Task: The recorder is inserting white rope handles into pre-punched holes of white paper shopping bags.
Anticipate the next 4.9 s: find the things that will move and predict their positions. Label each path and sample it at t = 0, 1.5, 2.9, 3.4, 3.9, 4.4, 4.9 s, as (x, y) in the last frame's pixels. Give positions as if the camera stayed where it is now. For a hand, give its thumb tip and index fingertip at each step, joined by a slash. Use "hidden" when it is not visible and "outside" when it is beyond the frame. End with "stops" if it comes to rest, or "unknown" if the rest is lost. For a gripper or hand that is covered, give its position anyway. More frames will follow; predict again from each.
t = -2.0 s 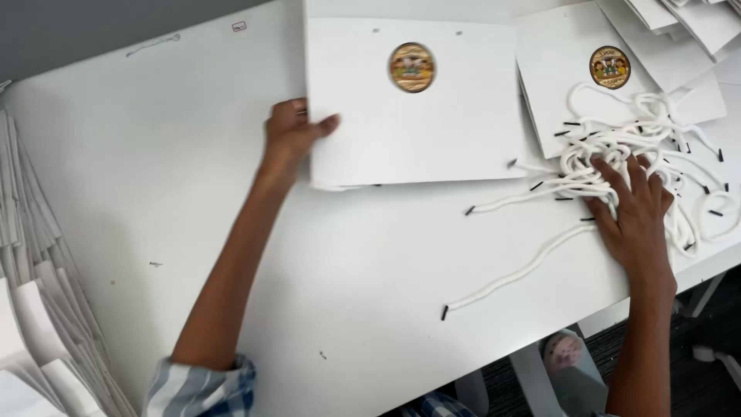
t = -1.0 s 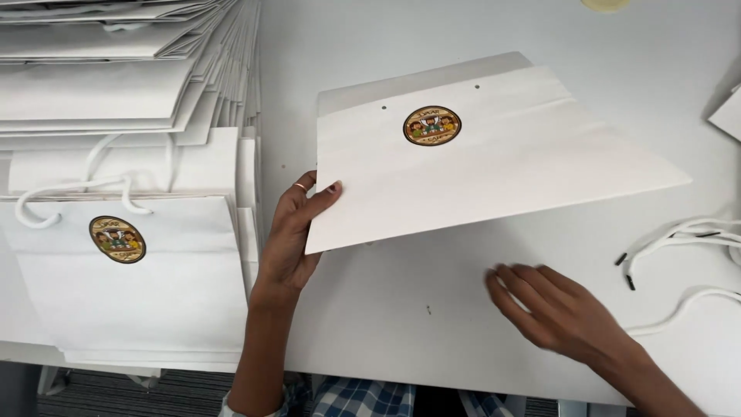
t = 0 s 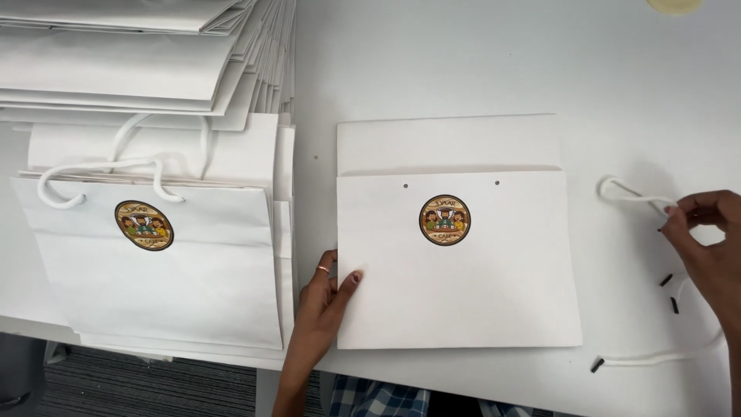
white rope handle with black tips: (631, 195) (425, 277) stops
bunch of white paper bags with handles: (156, 255) (168, 256) (99, 39) hidden hidden hidden hidden
white paper bag with rope handles: hidden hidden (195, 271) outside hidden hidden hidden
bunch of white paper bags with handles: hidden hidden hidden (160, 270) (160, 270) (160, 270) (161, 249)
left hand: (356, 269)/(345, 252) (151, 324)/(122, 332) (147, 355)/(87, 379) outside outside (72, 322)/(42, 321) (139, 306)/(120, 313)
right hand: (670, 208)/(682, 210) (279, 252)/(291, 201) outside (472, 66)/(451, 83) (508, 147)/(490, 157) (464, 273)/(442, 250) (225, 237)/(247, 225)

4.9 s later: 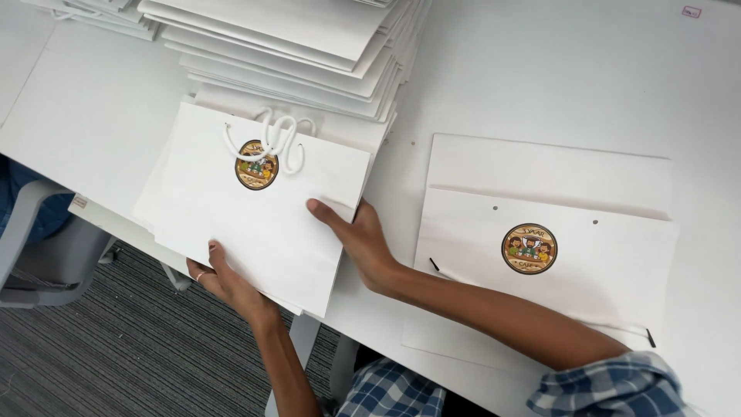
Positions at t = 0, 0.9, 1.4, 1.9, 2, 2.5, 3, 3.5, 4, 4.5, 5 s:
white paper bag with round logo: (542, 257) (542, 257) (542, 257) (542, 257) (542, 257) (542, 257) (548, 272) (541, 276) (546, 271) (544, 268) (534, 269)
white rope handle with black tips: (573, 317) (573, 317) (573, 317) (573, 317) (573, 317) (577, 325) (578, 338) (586, 313) (580, 299) (584, 308) (569, 297)
bunch of white paper bags with handles: (261, 203) (199, 255) (185, 124) hidden hidden hidden hidden hidden hidden hidden hidden
left hand: (213, 246)/(191, 247) (158, 294)/(144, 290) unknown
right hand: (312, 208)/(324, 202) (308, 253)/(318, 257) (375, 59)/(363, 116) (545, 228)/(531, 224) (521, 273)/(511, 257) (474, 323)/(466, 286) (467, 322)/(475, 306) (509, 280)/(520, 275) (496, 279)/(508, 278) (500, 292)/(509, 283) (481, 293)/(493, 286)

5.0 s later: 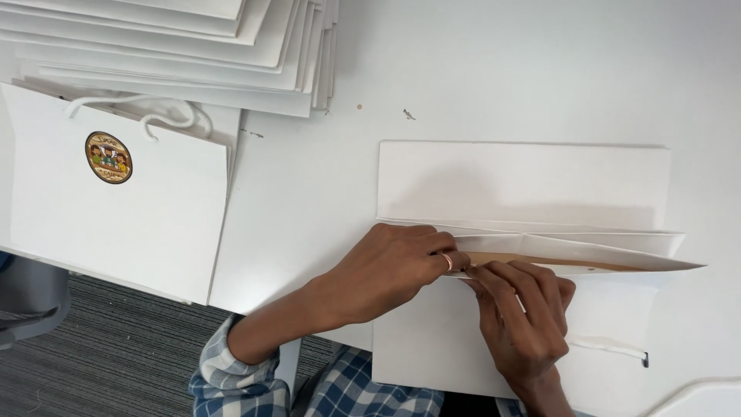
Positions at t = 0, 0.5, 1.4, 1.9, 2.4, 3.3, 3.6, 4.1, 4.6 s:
white paper bag with round logo: (527, 261) (514, 270) (487, 264) (479, 265) (481, 259) (481, 266) (481, 266) (481, 266) (468, 255)
white rope handle with black tips: (575, 342) (568, 340) (597, 300) (608, 301) (413, 232) (453, 301) (434, 275) (486, 291) (485, 285)
left hand: (445, 266)/(468, 258) (409, 246)/(425, 249) (396, 218)/(426, 208) (397, 204)/(417, 196) (409, 197)/(414, 187) (445, 309)/(455, 304) (439, 279)/(446, 275) (459, 246)/(450, 237) (477, 216)/(511, 206)
right hand: (470, 274)/(482, 267) (455, 286)/(468, 267) unknown

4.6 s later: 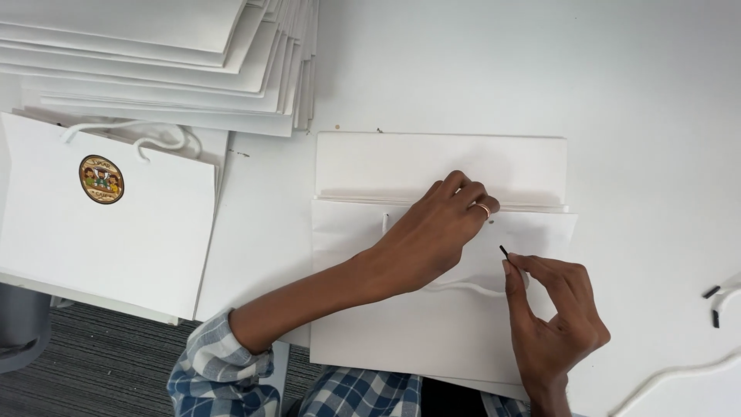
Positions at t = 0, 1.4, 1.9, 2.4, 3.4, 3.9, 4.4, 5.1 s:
white paper bag with round logo: (440, 257) (412, 274) (416, 275) (451, 270) (461, 284) (467, 277) (460, 270) (461, 271)
white rope handle with black tips: (457, 285) (422, 299) (432, 292) (483, 306) stops
white rope handle with black tips: hidden hidden hidden hidden (513, 298) (570, 330) (612, 353) (501, 282)
left hand: (453, 226)/(484, 215) (438, 246)/(481, 235) (474, 248)/(455, 258) (441, 247)/(448, 226) (434, 242)/(427, 218) (380, 260)/(417, 203) (392, 264)/(415, 230) (424, 275)/(430, 285)
right hand: (510, 263)/(521, 257) (485, 268)/(494, 261) (509, 270)/(521, 275) (706, 321)/(715, 315) (528, 356)/(537, 360) unknown

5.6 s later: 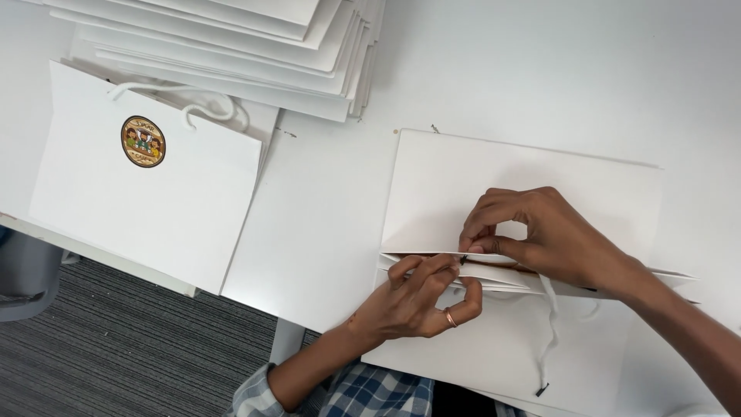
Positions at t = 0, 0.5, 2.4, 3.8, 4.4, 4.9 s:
white paper bag with round logo: (515, 272) (516, 273) (513, 262) (465, 262) stops
white rope handle with black tips: (549, 292) (556, 322) hidden (581, 248) (529, 212) (523, 211)
left hand: (463, 278)/(465, 292) (466, 278)/(461, 287) (444, 265)/(446, 259) (493, 293)/(500, 285) (497, 302)/(501, 288) (494, 301)/(502, 289)
right hand: (468, 250)/(462, 245) (485, 280)/(466, 260) unknown

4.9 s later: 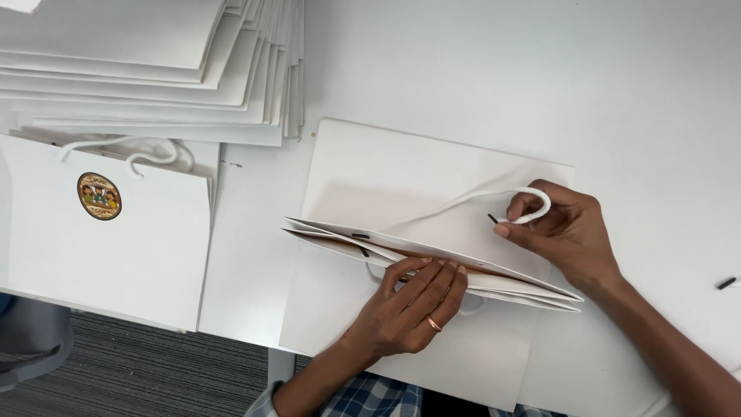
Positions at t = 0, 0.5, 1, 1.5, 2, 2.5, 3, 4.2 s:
white paper bag with round logo: (428, 257) (431, 260) (429, 262) (425, 258) (425, 260) (422, 259) (424, 261) (431, 286)
white rope handle with black tips: (469, 310) (469, 310) (469, 310) (469, 310) (469, 310) (469, 310) (469, 310) (418, 290)
white rope handle with black tips: (480, 193) (477, 197) (472, 207) (469, 212) (463, 219) (471, 212) (482, 210) (414, 200)
left hand: (457, 291)/(463, 277) (456, 291)/(463, 278) (454, 289)/(462, 276) (453, 287)/(460, 274) (451, 284)/(457, 273) (453, 286)/(461, 272) (452, 287)/(463, 265) (333, 256)/(345, 210)
right hand: (504, 227)/(508, 219) (502, 228)/(496, 217) (495, 256)/(486, 252) (527, 273)/(506, 235) (495, 289)/(466, 261) (486, 266)/(485, 261) (487, 271)/(484, 240) (477, 310)/(465, 277)

